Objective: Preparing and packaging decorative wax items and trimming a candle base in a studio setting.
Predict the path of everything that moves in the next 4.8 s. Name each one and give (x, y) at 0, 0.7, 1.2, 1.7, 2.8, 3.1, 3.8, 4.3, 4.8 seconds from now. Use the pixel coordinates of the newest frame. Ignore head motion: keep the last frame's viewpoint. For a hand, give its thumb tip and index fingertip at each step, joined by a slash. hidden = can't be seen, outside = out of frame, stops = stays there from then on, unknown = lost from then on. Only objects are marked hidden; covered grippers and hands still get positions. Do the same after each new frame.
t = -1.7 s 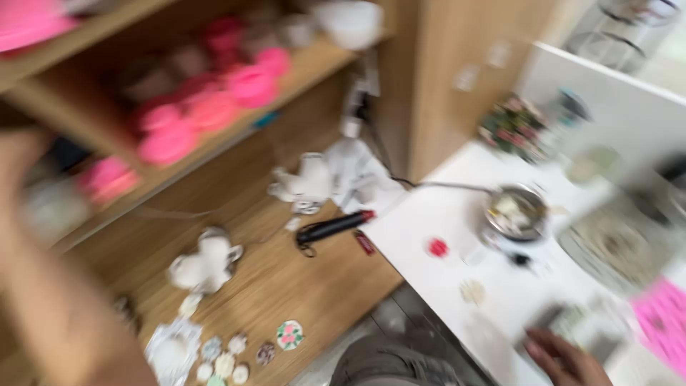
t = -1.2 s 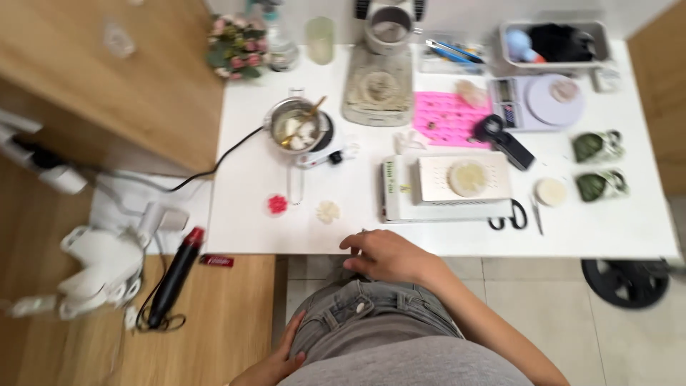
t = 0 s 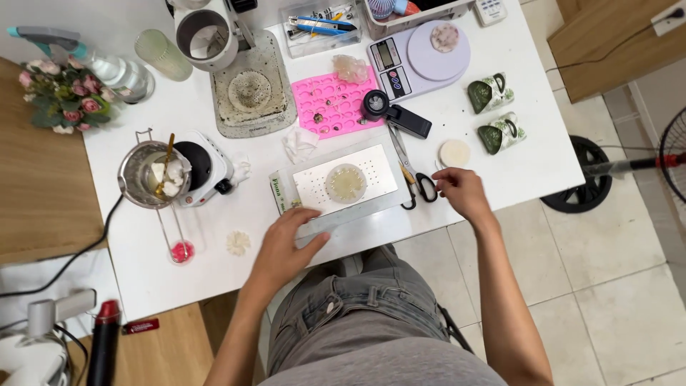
wooden-handled needle tool: (406, 172) (442, 138) (394, 136) (392, 137) (393, 137) (394, 136) (394, 138) (396, 137) (423, 139)
left hand: (328, 233)/(319, 212) (342, 218)/(329, 202) (371, 197)/(331, 153) (371, 194)/(340, 153) (346, 156)/(348, 154) (342, 153)/(341, 153) (350, 157)/(347, 153) (347, 154)/(345, 151) (144, 162)/(139, 165)
right hand: (440, 181)/(435, 177) (445, 149)/(444, 150) (411, 128)/(403, 128) (408, 121)/(401, 130) (410, 121)/(404, 132) (411, 120)/(404, 132) (409, 121)/(404, 134) (412, 120)/(406, 134) (446, 124)/(437, 133)

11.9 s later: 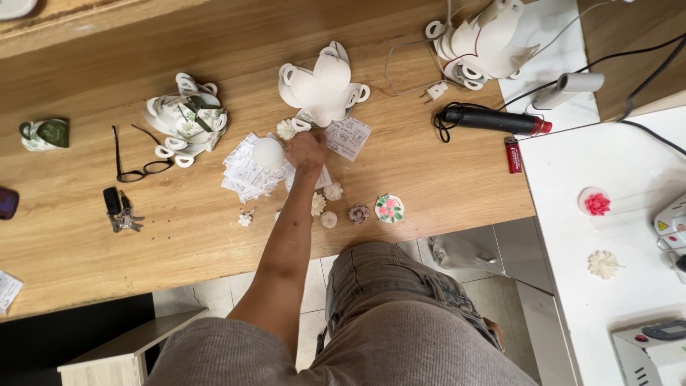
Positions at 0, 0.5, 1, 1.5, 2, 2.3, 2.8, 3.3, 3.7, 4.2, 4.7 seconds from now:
cream wax flower: (603, 264) (603, 264) (603, 264) (603, 264) (603, 264) (592, 293) (660, 362) (631, 340) (610, 325) (582, 326) (587, 321)
clear bag with printed card: (311, 178) (318, 168) (473, 243) (575, 350) (615, 344) (615, 326) (634, 290) (618, 312) (596, 308) (601, 324) (626, 316)
left hand: (320, 137)/(312, 145) (347, 146)/(331, 139) (506, 217)/(508, 206) (604, 337)/(609, 336) (611, 317)/(645, 304) (601, 303)/(619, 280) (603, 283)/(642, 281) (600, 344)/(618, 354) (572, 261)/(566, 236) (583, 296)/(601, 301) (591, 287)/(620, 286)
right hand: (467, 366)/(468, 361) (470, 326)/(469, 322) (500, 245)/(513, 235) outside (580, 295)/(617, 296) (579, 298)/(616, 299) outside (672, 371)/(682, 368) (652, 357)/(664, 343) (676, 380)/(648, 355) outside

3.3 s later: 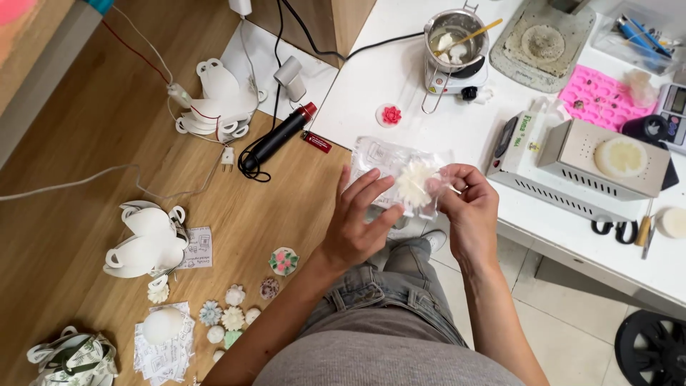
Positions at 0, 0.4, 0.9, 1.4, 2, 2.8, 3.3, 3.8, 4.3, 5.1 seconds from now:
cream wax flower: (416, 183) (397, 189) (388, 205) (380, 202) (384, 208) (365, 209) (384, 188) (371, 186) (370, 184) hidden
clear bag with printed card: (394, 176) (387, 184) (395, 193) (389, 179) (384, 185) (366, 198) (385, 175) (370, 176) (369, 179) (393, 183)
left hand: (392, 210)/(397, 208) (345, 175)/(339, 160) (366, 190)/(383, 179) (344, 189)/(367, 167) (363, 180)/(353, 128) (353, 176)/(347, 166) (345, 177)/(361, 167) (349, 175)/(359, 171) (344, 176)/(356, 176) (375, 216)/(372, 186)
right hand: (437, 182)/(441, 174) (418, 188)/(417, 172) (426, 192)/(414, 189) (439, 176)/(445, 162) (432, 167)/(434, 163) (391, 190)/(395, 182) (421, 175)/(421, 172) (402, 180)/(397, 180) (406, 176)/(401, 165) (430, 163)/(417, 160)

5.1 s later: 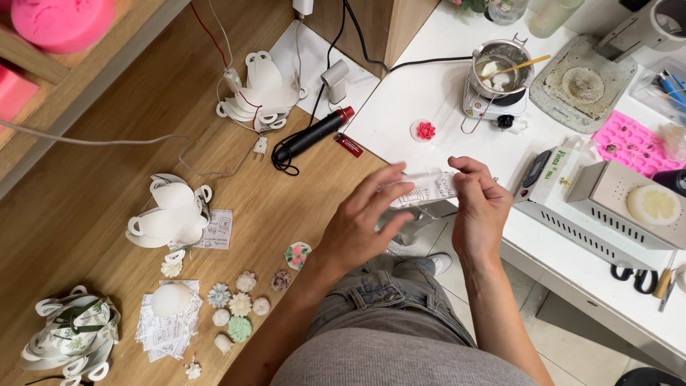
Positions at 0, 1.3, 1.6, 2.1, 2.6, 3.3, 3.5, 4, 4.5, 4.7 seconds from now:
cream wax flower: hidden (398, 197) (408, 204) (396, 228) (365, 226) (343, 232) (329, 225) (321, 214) hidden hidden
clear bag with printed card: (426, 189) (393, 202) (403, 209) (395, 221) (366, 220) (350, 227) (337, 220) (323, 212) (322, 225) (334, 215)
petal-fold gift box, white inside and green outside: (169, 216) (169, 216) (169, 216) (169, 216) (169, 216) (168, 210) (198, 232) (311, 208) stops
left hand: (408, 216)/(411, 186) (382, 204)/(384, 187) (398, 210)/(398, 184) (387, 224)/(379, 216) (242, 268)/(241, 264) (121, 232)/(117, 216) (160, 228)/(157, 212) (275, 218)/(273, 215) (309, 222)/(281, 225) (313, 224)/(286, 224)
right hand: (464, 174)/(452, 169) (423, 197)/(404, 187) (412, 212)/(403, 198) (398, 215)/(387, 207) (368, 211)/(360, 209) (357, 217)/(355, 215) (343, 206)/(339, 201) (318, 205)/(321, 204) (312, 216)/(320, 195) (314, 215)/(321, 202)

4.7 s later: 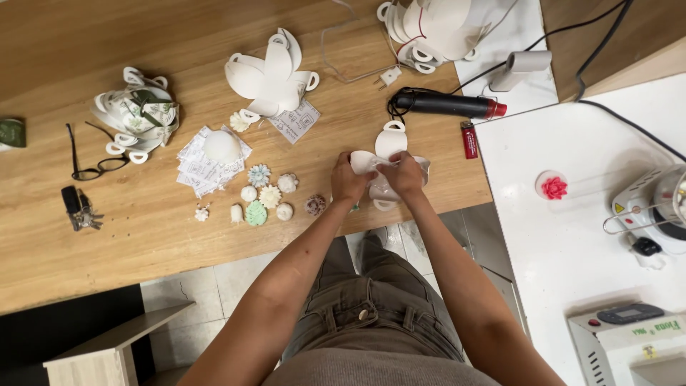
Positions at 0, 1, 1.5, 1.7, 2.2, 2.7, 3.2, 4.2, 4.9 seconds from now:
cream wax flower: hidden (382, 170) (394, 181) (394, 180) hidden hidden hidden hidden hidden
clear bag with printed card: (399, 180) (382, 170) (394, 181) (394, 180) (392, 170) (392, 176) hidden hidden hidden
petal-fold gift box, white inside and green outside: (387, 163) (389, 169) (394, 177) (389, 176) (388, 167) (395, 173) (396, 180) (392, 178) (390, 172)
left hand: (376, 173)/(354, 154) (367, 180)/(354, 156) (379, 179)/(385, 160) (367, 211)/(385, 190) (375, 224)/(394, 189) (386, 196)/(387, 171) (387, 177)/(382, 171) (384, 181)/(389, 171) (377, 177)/(382, 160)
right hand: (382, 167)/(397, 160) (422, 160)/(448, 133) (414, 170)/(415, 146) (416, 174)/(418, 148) (406, 182)/(409, 164) (411, 160)/(412, 137) (431, 180)/(428, 173) (398, 180)/(396, 172) (394, 180)/(403, 167)

